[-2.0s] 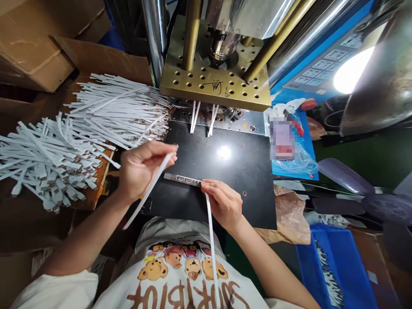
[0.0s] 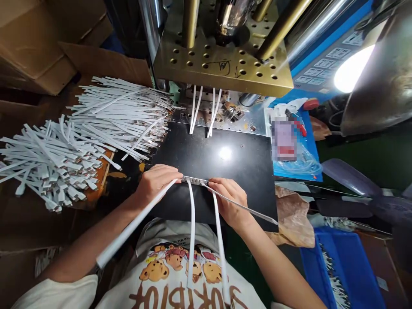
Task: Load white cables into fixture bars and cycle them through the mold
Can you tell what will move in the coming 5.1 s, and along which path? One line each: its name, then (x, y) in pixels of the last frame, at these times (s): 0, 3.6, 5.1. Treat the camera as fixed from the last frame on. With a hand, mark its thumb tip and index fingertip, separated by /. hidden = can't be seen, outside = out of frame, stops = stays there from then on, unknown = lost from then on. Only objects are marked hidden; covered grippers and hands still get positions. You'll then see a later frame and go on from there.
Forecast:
flat white cable: (243, 207) (216, 111) (215, 117)
flat white cable: (192, 232) (199, 111) (199, 117)
flat white cable: (220, 236) (212, 112) (211, 116)
flat white cable: (138, 221) (189, 110) (189, 115)
right hand: (211, 187)/(207, 188) (224, 87)/(217, 86) (245, 216)/(238, 200)

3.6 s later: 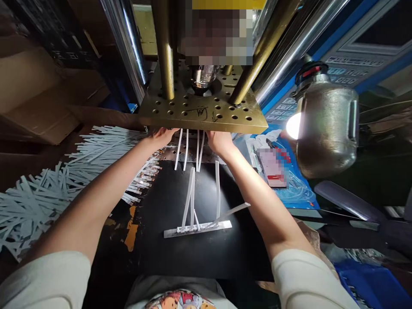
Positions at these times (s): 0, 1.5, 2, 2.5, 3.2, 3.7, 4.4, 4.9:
metal fixture bar: (198, 228) (198, 228) (198, 228) (198, 228) (189, 221) (192, 225) (197, 225) (193, 229)
bunch of white cables: (200, 197) (200, 197) (200, 197) (200, 197) (208, 281) (197, 295) (170, 211) outside
white plastic mold runner: (196, 227) (196, 227) (196, 227) (196, 227) (191, 219) (305, 236) hidden hidden
right hand: (206, 130)/(200, 128) (246, 265)/(233, 246) (249, 264)/(235, 247) (243, 269)/(233, 245) (198, 205)/(199, 211) (330, 235)/(315, 228) (199, 231)/(191, 234) (154, 164)/(149, 156)

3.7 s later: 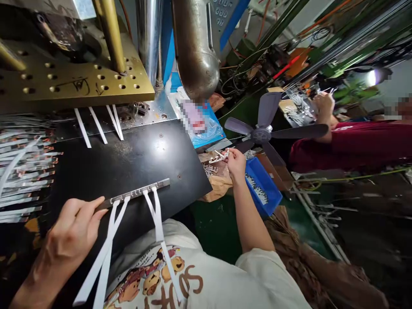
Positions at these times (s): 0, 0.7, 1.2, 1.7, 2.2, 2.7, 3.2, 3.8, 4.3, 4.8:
metal fixture bar: (134, 194) (136, 191) (134, 197) (134, 196) (135, 196) (136, 196) (138, 192) (122, 198) (129, 196) (130, 193)
bunch of white cables: (132, 245) (75, 194) hidden hidden hidden hidden hidden hidden hidden hidden
flat white cable: hidden hidden hidden (64, 208) (83, 197) (185, 206) (177, 227) (171, 223) (167, 231) (163, 242)
flat white cable: hidden hidden hidden hidden (64, 221) (104, 275) (146, 253) (167, 204) (161, 217) (149, 223)
flat white cable: hidden hidden hidden hidden hidden hidden hidden hidden (189, 167) (169, 233)
flat white cable: hidden hidden hidden hidden hidden hidden hidden hidden outside (89, 256)
left hand: (101, 214)/(109, 192) (108, 206)/(119, 192) unknown
right hand: (228, 147)/(222, 148) (128, 194)/(118, 202) (33, 150)/(19, 144) (115, 203)/(114, 211) (131, 201)/(120, 206) (144, 195)/(138, 199) (145, 191)/(139, 198) (12, 170)/(16, 171) (153, 181)/(151, 184) (147, 188)/(144, 193)

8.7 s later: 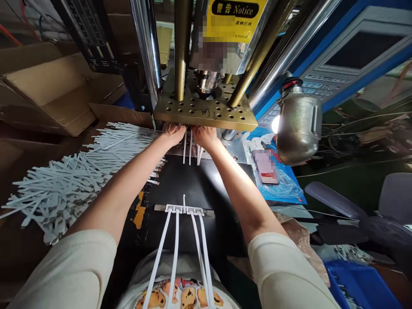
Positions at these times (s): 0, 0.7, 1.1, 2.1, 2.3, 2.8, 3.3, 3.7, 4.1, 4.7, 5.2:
metal fixture bar: (184, 210) (184, 210) (184, 210) (184, 210) (184, 210) (184, 210) (187, 209) (191, 209) (181, 212) (169, 216) (169, 216)
flat white cable: (206, 257) (206, 257) (206, 257) (206, 257) (206, 257) (209, 262) (203, 268) (213, 262) hidden hidden hidden
flat white cable: (175, 257) (175, 257) (175, 257) (175, 257) (175, 257) (176, 262) (170, 264) (181, 259) hidden hidden hidden
flat white cable: (200, 253) (200, 253) (200, 253) (200, 253) (200, 253) (200, 256) (197, 245) (203, 237) hidden hidden hidden
white plastic mold runner: (184, 208) (184, 208) (184, 208) (184, 208) (184, 208) (184, 206) (210, 187) hidden hidden hidden hidden
left hand: (184, 129)/(190, 123) (127, 233)/(148, 214) (125, 234)/(147, 214) (127, 234)/(147, 214) (132, 234)/(146, 215) (160, 208)/(164, 204) (161, 209)/(163, 212) (168, 216)/(178, 205) (179, 213)/(184, 211) (57, 182)/(53, 194) (140, 184)/(142, 185)
right hand: (197, 130)/(193, 126) (243, 242)/(231, 226) (241, 243)/(231, 227) unknown

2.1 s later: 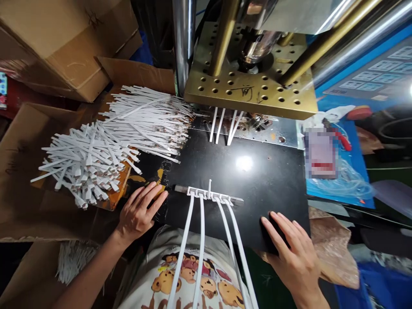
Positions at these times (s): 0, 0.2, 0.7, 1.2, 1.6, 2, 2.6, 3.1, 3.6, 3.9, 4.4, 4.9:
metal fixture bar: (209, 196) (209, 196) (209, 195) (211, 193) (219, 197) (209, 202) (196, 207) (196, 207) (205, 202) (205, 199) (207, 199) (202, 201)
flat white cable: (243, 253) (243, 253) (248, 272) (236, 270) (262, 282) hidden hidden hidden hidden hidden hidden hidden
flat white cable: (202, 249) (202, 249) (203, 255) (193, 251) (210, 258) hidden hidden hidden hidden hidden hidden hidden
flat white cable: (232, 249) (232, 249) (234, 257) (225, 238) (242, 240) hidden hidden hidden hidden hidden hidden hidden
flat white cable: (183, 247) (183, 247) (182, 248) (174, 237) (189, 247) hidden hidden hidden hidden hidden hidden hidden
flat white cable: hidden hidden hidden hidden hidden hidden hidden (226, 165) (274, 244) (221, 269) (223, 268) (229, 262)
flat white cable: hidden hidden hidden hidden hidden hidden hidden hidden (199, 170) (116, 245) (178, 256) (205, 267)
white plastic mold runner: (210, 192) (210, 192) (209, 191) (241, 172) hidden hidden hidden hidden hidden hidden hidden hidden
left hand: (147, 207)/(166, 192) (151, 208)/(166, 193) (181, 189)/(184, 185) (181, 190)/(183, 192) (190, 199)/(204, 190) (206, 200)/(211, 198) (71, 152)/(72, 164) (159, 160)/(160, 162) (188, 164)/(189, 159) (185, 181)/(188, 174) (200, 201)/(203, 201) (192, 194)/(192, 188)

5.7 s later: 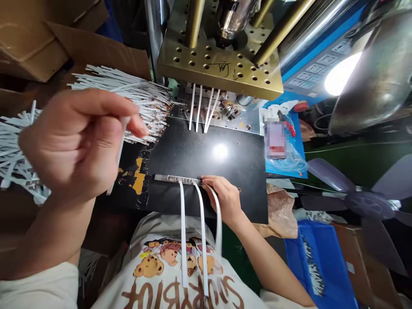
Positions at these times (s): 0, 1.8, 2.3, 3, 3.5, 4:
metal fixture bar: (183, 180) (185, 180) (185, 180) (138, 143) hidden hidden
metal fixture bar: hidden hidden (226, 142) (202, 175) stops
flat white cable: (209, 110) (205, 108) (210, 140) (220, 209) stops
flat white cable: (199, 108) (196, 106) (199, 135) (208, 215) stops
flat white cable: (213, 111) (211, 107) (217, 136) (233, 210) stops
flat white cable: (192, 107) (186, 104) (188, 139) (190, 215) stops
flat white cable: (203, 236) (196, 217) (196, 217) (133, 206) (212, 111) (210, 111)
flat white cable: (183, 233) (179, 217) (179, 217) (99, 208) (199, 106) (200, 107)
flat white cable: (218, 219) (203, 213) (203, 213) (139, 192) (215, 114) (211, 115)
flat white cable: (118, 154) (165, 215) (165, 215) (77, 207) (190, 105) (192, 107)
white plastic mold runner: hidden hidden (228, 140) (202, 173) stops
right hand: (206, 185)/(201, 185) (217, 69)/(216, 76) (252, 138)/(249, 149) (227, 162)/(224, 164) (229, 86)/(223, 81) (229, 79)/(225, 72)

